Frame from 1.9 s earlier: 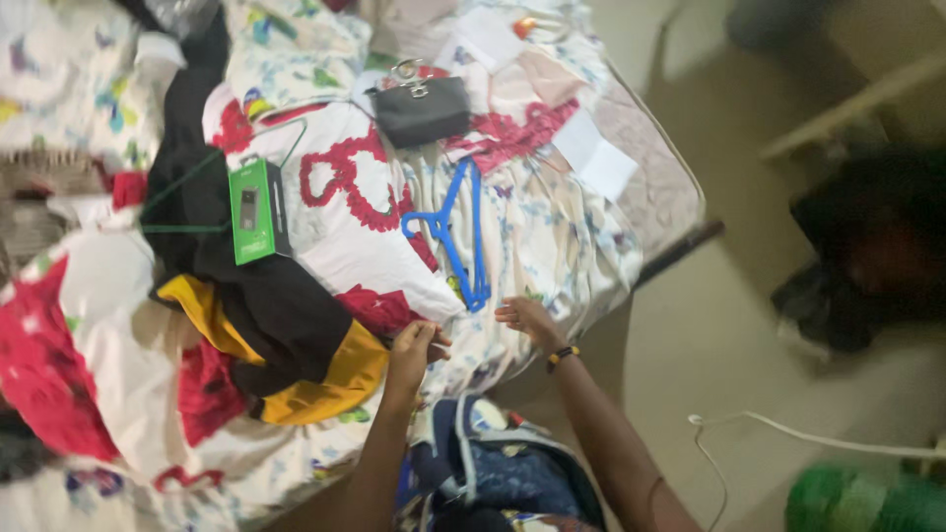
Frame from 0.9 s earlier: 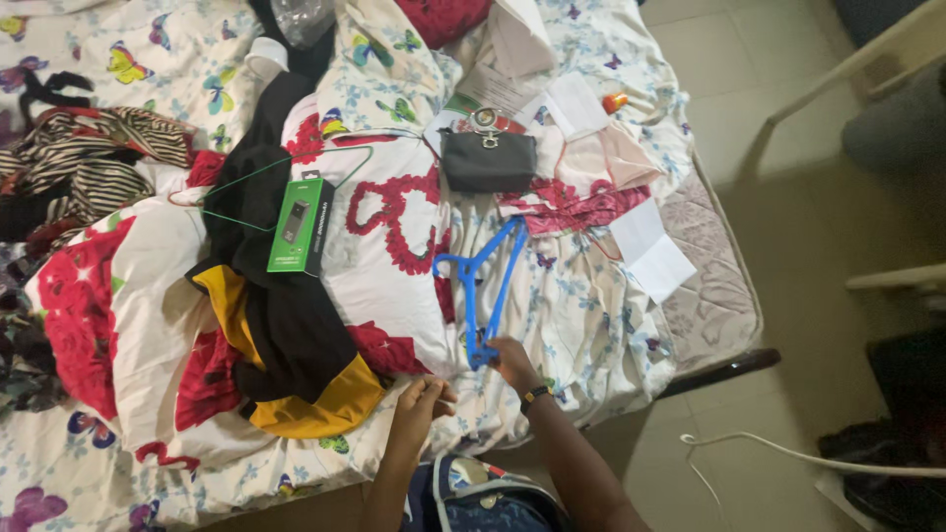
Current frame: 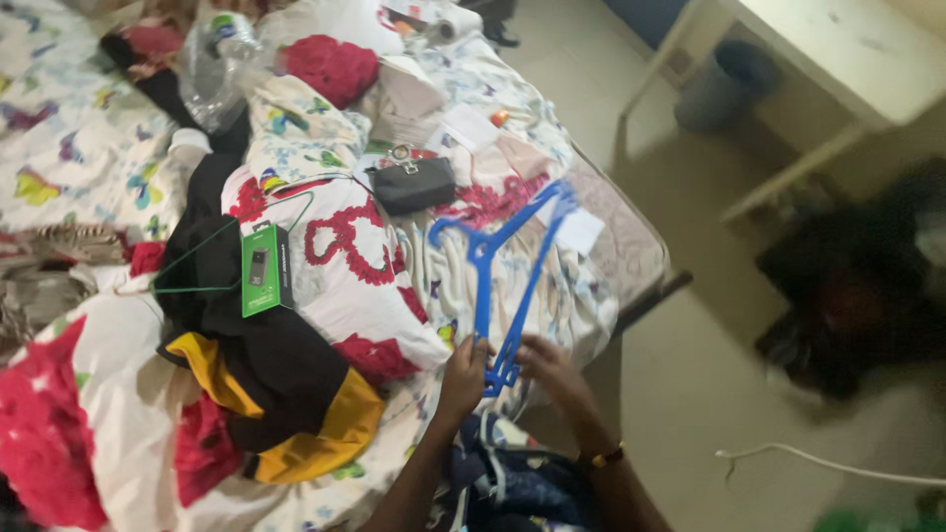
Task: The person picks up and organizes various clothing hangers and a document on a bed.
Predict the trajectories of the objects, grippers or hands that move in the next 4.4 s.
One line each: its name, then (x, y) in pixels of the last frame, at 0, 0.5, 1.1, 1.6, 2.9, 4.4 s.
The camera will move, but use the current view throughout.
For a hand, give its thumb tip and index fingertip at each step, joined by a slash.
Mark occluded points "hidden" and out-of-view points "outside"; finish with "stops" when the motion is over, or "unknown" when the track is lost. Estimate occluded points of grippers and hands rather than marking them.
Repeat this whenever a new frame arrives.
blue plastic hanger: (506, 275) (575, 365) outside outside outside hidden
left hand: (482, 341)/(489, 354) (440, 399)/(427, 409) outside outside outside unknown
right hand: (519, 349)/(509, 343) (563, 425)/(558, 415) outside outside outside unknown

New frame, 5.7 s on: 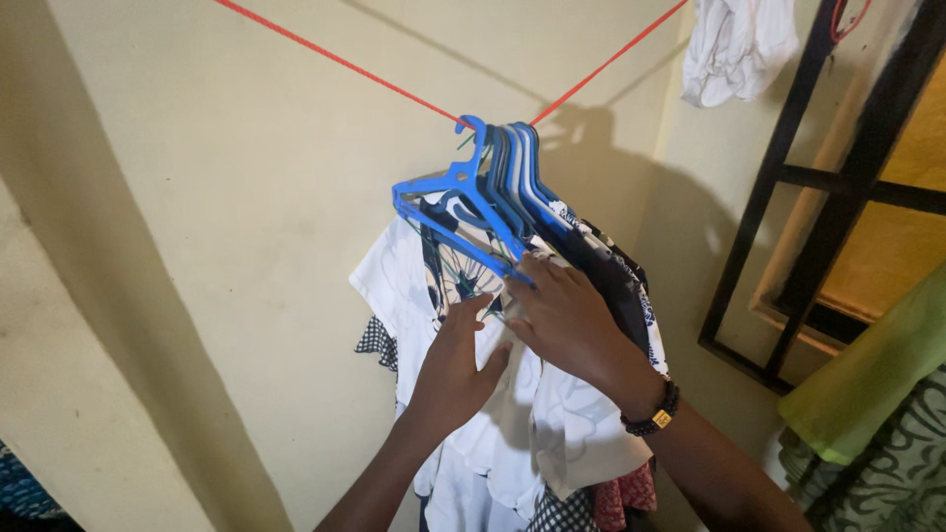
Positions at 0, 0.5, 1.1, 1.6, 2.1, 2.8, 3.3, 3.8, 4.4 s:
blue plastic hanger: (461, 214) (451, 214) (454, 224) (452, 257) (452, 257) hidden hidden hidden hidden
left hand: (506, 349)/(489, 297) (507, 353)/(489, 303) (492, 348)/(477, 306) (424, 445)/(454, 411) outside outside unknown
right hand: (509, 322)/(511, 280) (501, 324)/(484, 265) (500, 359)/(500, 295) (491, 437)/(471, 408) outside outside unknown

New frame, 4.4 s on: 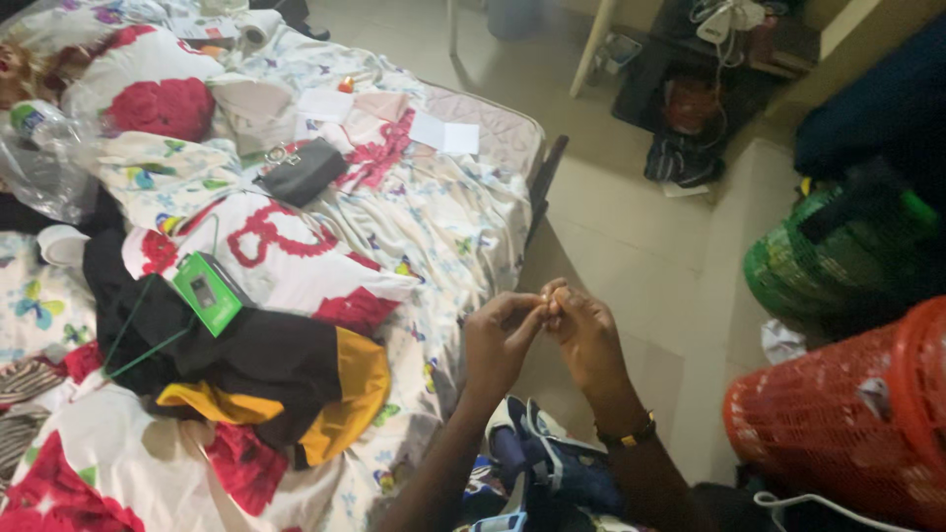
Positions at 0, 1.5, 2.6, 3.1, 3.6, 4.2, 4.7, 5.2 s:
white stamped paper document: (443, 134) (443, 134) (443, 134) (443, 134) (444, 124) (468, 84) (441, 77) (455, 89)
left hand: (546, 311)/(541, 302) (513, 75)/(510, 74) (486, 56)/(483, 59) (465, 101)/(471, 102) (468, 106)/(473, 106) (489, 46)/(462, 33) (450, 49)/(464, 53) (414, 83)/(420, 93)
right hand: (568, 294)/(558, 303) (516, 78)/(512, 86) (490, 65)/(488, 72) (475, 99)/(478, 102) (465, 98)/(468, 102) (478, 38)/(469, 43) (473, 42)/(464, 23) (493, 3)/(490, 10)

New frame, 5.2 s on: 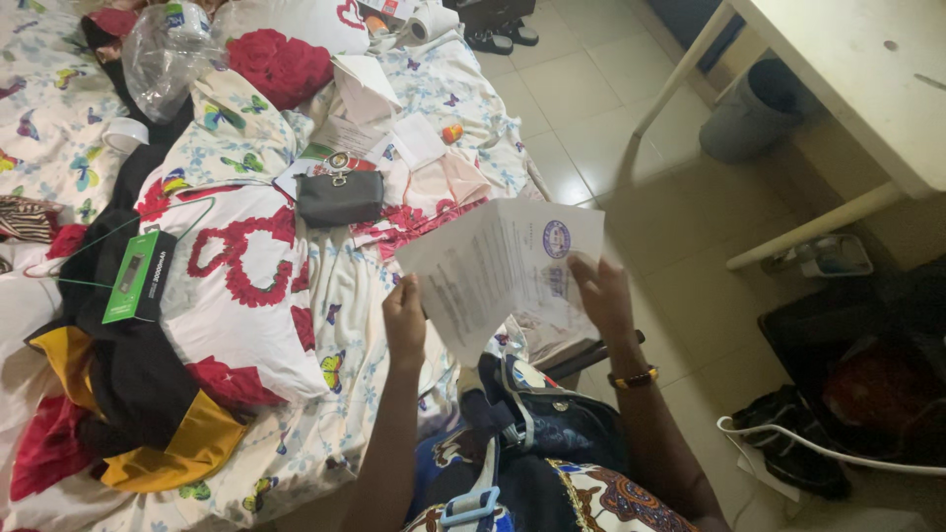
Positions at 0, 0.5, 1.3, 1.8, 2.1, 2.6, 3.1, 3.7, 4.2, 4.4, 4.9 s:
white stamped paper document: (503, 273) (501, 268) (485, 269) (495, 267) (498, 280) (501, 283) (503, 298) (504, 328) (509, 318) (504, 311) (501, 314)
left hand: (414, 276)/(425, 283) (454, 268)/(441, 255) (454, 290)/(457, 272) (442, 295)/(439, 265) (450, 291)/(445, 270) (454, 296)/(449, 271) (451, 296)/(449, 282) (456, 287)/(457, 284) (473, 304)/(469, 292) (466, 305)/(461, 301) (470, 307)/(452, 312)
right hand: (572, 258)/(571, 256) (559, 279)/(539, 263) (563, 269)/(534, 274) (547, 279)/(551, 247) (542, 286)/(544, 254) (532, 301)/(533, 270) (538, 293)/(535, 276) (538, 286)/(536, 273) (516, 285)/(515, 282) (529, 278)/(523, 278) (523, 288)/(518, 274)

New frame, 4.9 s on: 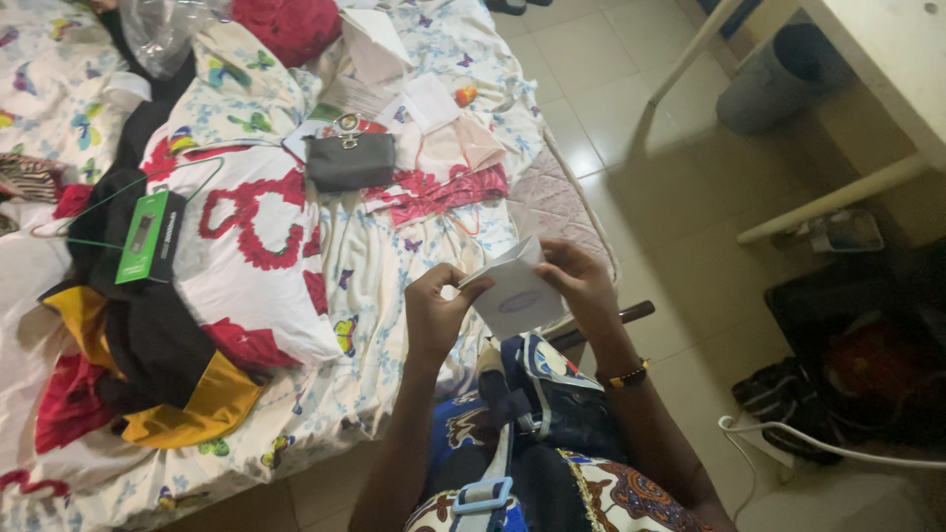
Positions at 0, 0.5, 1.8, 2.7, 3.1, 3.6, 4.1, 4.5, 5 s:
white stamped paper document: (514, 290) (517, 296) (511, 300) (514, 290) (514, 292) (500, 288) (498, 287) (494, 297) (496, 295)
left hand: (488, 281)/(469, 286) (484, 279)/(476, 276) (478, 279)/(473, 274) (502, 279)/(497, 272) (500, 283)/(493, 277) (485, 286)/(478, 279) (474, 293)/(469, 288) (463, 297)/(462, 292) (479, 294)/(477, 291)
right hand: (542, 264)/(537, 250) (540, 262)/(533, 256) (553, 263)/(548, 260) (522, 279)/(523, 271) (527, 281)/(524, 273) (519, 283)/(516, 278) (521, 279)/(521, 276) (523, 279)/(524, 278) (509, 284)/(513, 277)

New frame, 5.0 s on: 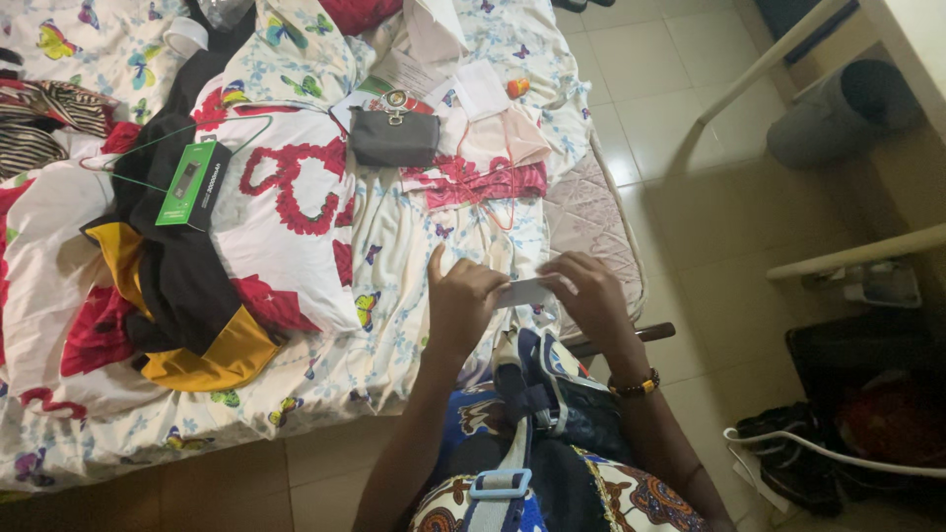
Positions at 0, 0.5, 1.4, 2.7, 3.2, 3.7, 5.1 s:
white stamped paper document: (525, 291) (520, 282) (523, 265) (849, 418) outside outside outside
left hand: (509, 287)/(507, 284) (490, 281)/(490, 278) (493, 266)/(488, 264) (846, 394)/(845, 386) outside outside outside
right hand: (540, 283)/(545, 276) (551, 276)/(556, 275) (567, 266)/(557, 267) (883, 453)/(892, 444) outside outside outside

